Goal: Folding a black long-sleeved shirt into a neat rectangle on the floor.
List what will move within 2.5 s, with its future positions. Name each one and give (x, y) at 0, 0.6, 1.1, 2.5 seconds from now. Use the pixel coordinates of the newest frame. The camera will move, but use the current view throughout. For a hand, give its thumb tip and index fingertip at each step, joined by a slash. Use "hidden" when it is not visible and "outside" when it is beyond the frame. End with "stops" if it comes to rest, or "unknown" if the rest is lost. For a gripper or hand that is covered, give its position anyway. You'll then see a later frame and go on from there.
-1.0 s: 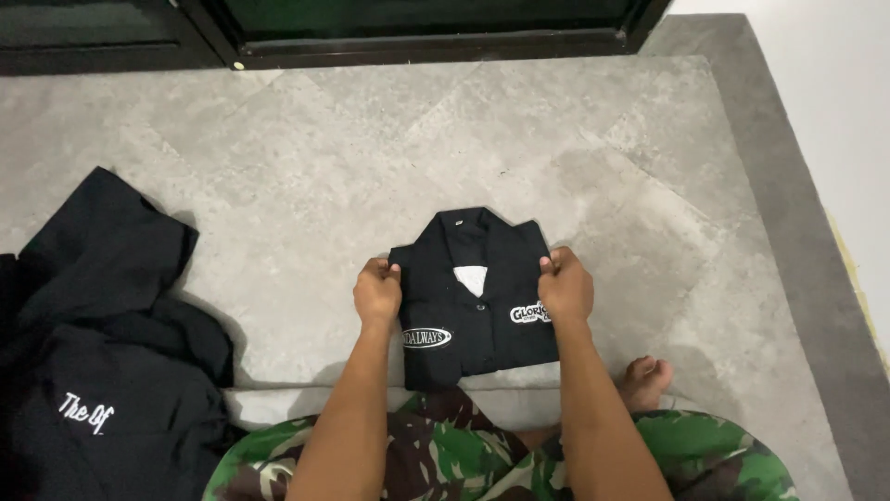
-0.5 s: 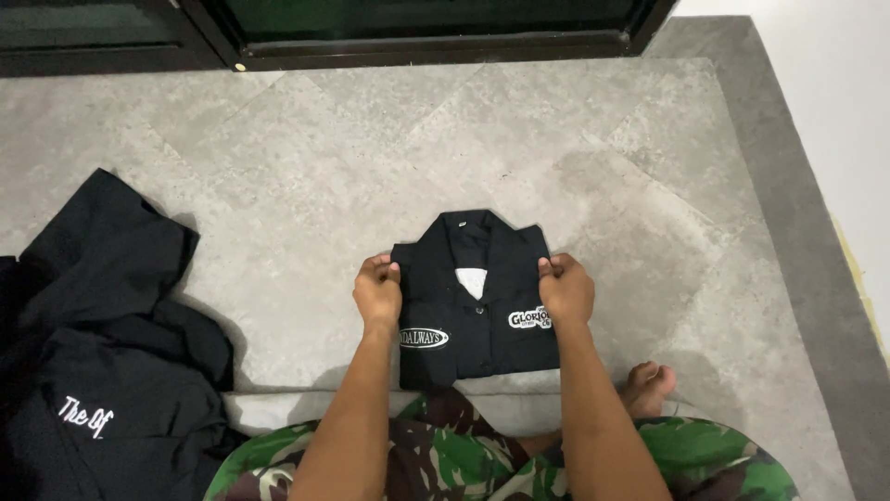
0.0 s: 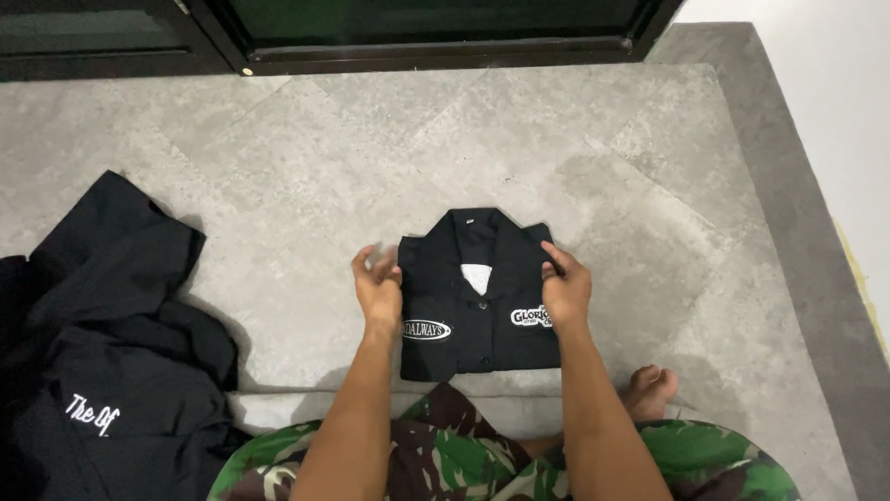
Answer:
left hand: (396, 269)/(373, 250) (496, 315)/(467, 274) (415, 293)/(379, 271) (433, 322)/(427, 315)
right hand: (546, 264)/(544, 243) (494, 277)/(521, 246) (540, 264)/(556, 248) (547, 304)/(553, 305)

